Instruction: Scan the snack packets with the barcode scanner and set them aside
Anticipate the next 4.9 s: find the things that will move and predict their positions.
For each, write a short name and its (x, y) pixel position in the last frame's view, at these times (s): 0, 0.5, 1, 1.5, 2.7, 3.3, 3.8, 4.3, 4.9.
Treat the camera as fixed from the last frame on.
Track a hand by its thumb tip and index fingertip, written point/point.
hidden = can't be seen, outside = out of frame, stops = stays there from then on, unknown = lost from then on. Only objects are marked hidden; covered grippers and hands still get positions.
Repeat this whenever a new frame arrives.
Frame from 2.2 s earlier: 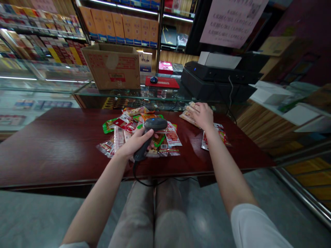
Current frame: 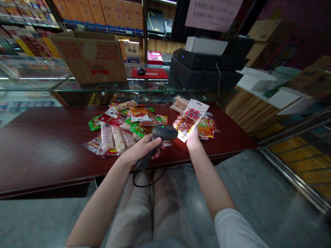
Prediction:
black barcode scanner: (157, 140) (144, 122) (133, 113) (127, 110) (145, 118) (137, 114) (128, 119) stops
white and red snack packet: (191, 119) (202, 114) (206, 128) stops
red and clear snack packet: hidden (160, 126) (160, 126) (163, 117) (182, 98) (214, 130) (228, 163) stops
green-edged snack packet: (146, 124) (146, 124) (146, 124) (146, 124) (146, 124) (146, 124) hidden hidden (183, 134)
left hand: (165, 137)/(162, 145) (152, 116)/(151, 124) (134, 103)/(139, 110) (131, 94)/(137, 106) (149, 111)/(153, 119) (136, 105)/(144, 116) (124, 110)/(138, 120) stops
right hand: (188, 112)/(178, 115) (206, 115)/(208, 109) (178, 116)/(179, 115) (164, 114)/(167, 110) (180, 110)/(184, 105) (209, 124)/(215, 116) unknown

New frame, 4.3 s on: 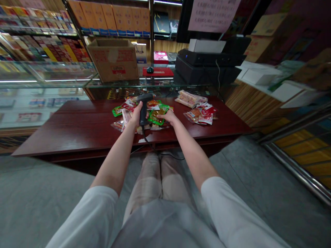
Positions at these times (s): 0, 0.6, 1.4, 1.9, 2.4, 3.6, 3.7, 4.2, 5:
black barcode scanner: (144, 106) (143, 106) (162, 113) (160, 113) (147, 109) (143, 112) (143, 112) (145, 113) (150, 116)
green-edged snack packet: hidden (184, 112) (187, 105) (188, 105) hidden (197, 105) stops
red and clear snack packet: (168, 118) (168, 118) (168, 118) (168, 118) (168, 118) (169, 105) (168, 107) (182, 99) (190, 100)
left hand: (141, 99)/(150, 109) (140, 100)/(149, 108) (166, 108)/(165, 115) (165, 109)/(164, 116) (149, 103)/(152, 109) (142, 106)/(149, 113) (142, 106)/(149, 113) (145, 108)/(151, 114) (152, 112)/(155, 120)

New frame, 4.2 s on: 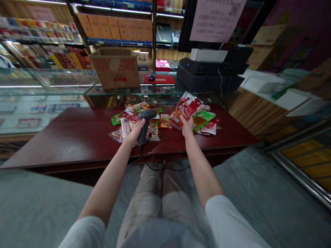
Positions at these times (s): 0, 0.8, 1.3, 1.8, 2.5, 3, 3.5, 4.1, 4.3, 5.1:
black barcode scanner: (145, 123) (150, 125) (148, 124) (149, 119) (149, 120) (152, 123) (152, 123) (151, 123) stops
red and clear snack packet: (185, 110) (193, 110) (203, 119) stops
small red-orange snack packet: (166, 121) (166, 121) (166, 121) (174, 115) (181, 109) (181, 109) (181, 109) (200, 113) (203, 114) (203, 114)
small red-orange snack packet: hidden hidden hidden (165, 122) (165, 122) (165, 122) (165, 122) (165, 122) (165, 122) (176, 111)
left hand: (145, 118)/(151, 124) (152, 122)/(156, 130) (148, 120)/(153, 126) (150, 113)/(154, 117) (148, 114)/(157, 121) (154, 118)/(159, 127) (155, 119)/(159, 127) (151, 117)/(158, 125) (151, 117)/(158, 124) (151, 115)/(158, 122)
right hand: (180, 115)/(184, 112) (190, 113)/(197, 109) (175, 118)/(180, 112) (169, 120)/(172, 116) (178, 111)/(179, 107) unknown

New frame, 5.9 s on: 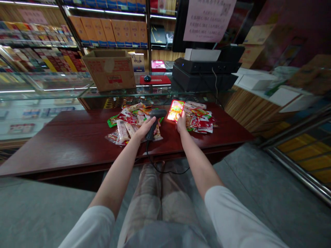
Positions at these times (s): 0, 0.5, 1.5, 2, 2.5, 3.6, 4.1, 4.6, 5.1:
black barcode scanner: (154, 121) (154, 122) (146, 117) (146, 118) (153, 122) (155, 125) (155, 124) (129, 113) (132, 116)
small red-orange snack packet: (176, 111) (183, 112) (199, 114) (199, 114) (199, 114) hidden hidden hidden hidden
green-edged snack packet: hidden hidden (156, 121) (168, 113) (179, 107) (186, 114) (186, 112) (195, 114) (195, 111)
white and red snack packet: hidden hidden hidden hidden hidden hidden hidden (153, 117) (161, 114)
left hand: (157, 115)/(159, 125) (156, 116)/(161, 122) (141, 111)/(152, 119) (141, 111)/(153, 118) (152, 117)/(159, 122) (155, 120)/(163, 124) (156, 120)/(161, 126) (130, 105)/(133, 112) (135, 111)/(135, 118)

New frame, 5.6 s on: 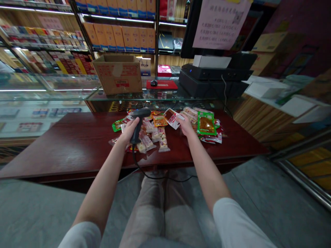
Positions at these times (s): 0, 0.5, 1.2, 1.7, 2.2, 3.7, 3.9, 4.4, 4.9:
black barcode scanner: (138, 122) (153, 122) (152, 121) (145, 121) (143, 120) (150, 126) (143, 120) stops
white and red snack packet: (174, 118) (181, 110) (178, 114) (191, 115) (196, 128) stops
orange snack packet: (160, 121) (160, 121) (160, 121) (160, 121) (160, 121) (182, 113) (196, 111) (195, 119) (195, 119)
left hand: (140, 117)/(141, 124) (154, 117)/(154, 125) (155, 118)/(154, 124) (143, 114)/(152, 122) (141, 114)/(149, 122) (152, 120)/(156, 129) (141, 113)/(151, 121) stops
right hand: (174, 118)/(176, 116) (187, 116)/(190, 113) (185, 117)/(186, 114) (199, 116)/(199, 109) (171, 120)/(174, 117) (180, 118)/(183, 112) (196, 117)/(201, 107) (177, 115)/(177, 114) (160, 115)/(161, 117)

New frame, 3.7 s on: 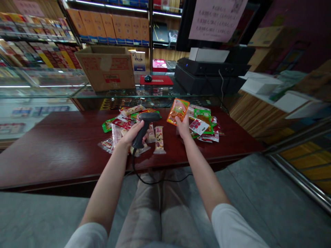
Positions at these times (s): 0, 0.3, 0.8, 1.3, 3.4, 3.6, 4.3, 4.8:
black barcode scanner: (144, 126) (136, 119) (134, 119) (134, 119) (134, 120) (134, 121) (135, 121) (139, 119)
orange snack packet: (178, 112) (193, 109) (193, 118) stops
green-edged snack packet: (152, 112) (152, 112) (152, 112) (149, 114) (149, 114) (150, 115) (153, 116) (162, 110)
left hand: (145, 120)/(150, 129) (133, 112)/(144, 121) (130, 112)/(140, 121) (132, 112)/(143, 120) (132, 112)/(141, 120) (134, 113)/(142, 121) (135, 113)/(143, 122) (140, 111)/(146, 119)
right hand: (176, 117)/(179, 110) (192, 115)/(198, 104) (173, 113)/(173, 111) (155, 113)/(156, 115) (159, 114)/(163, 112) (155, 118)/(159, 117) (161, 122)/(163, 119) unknown

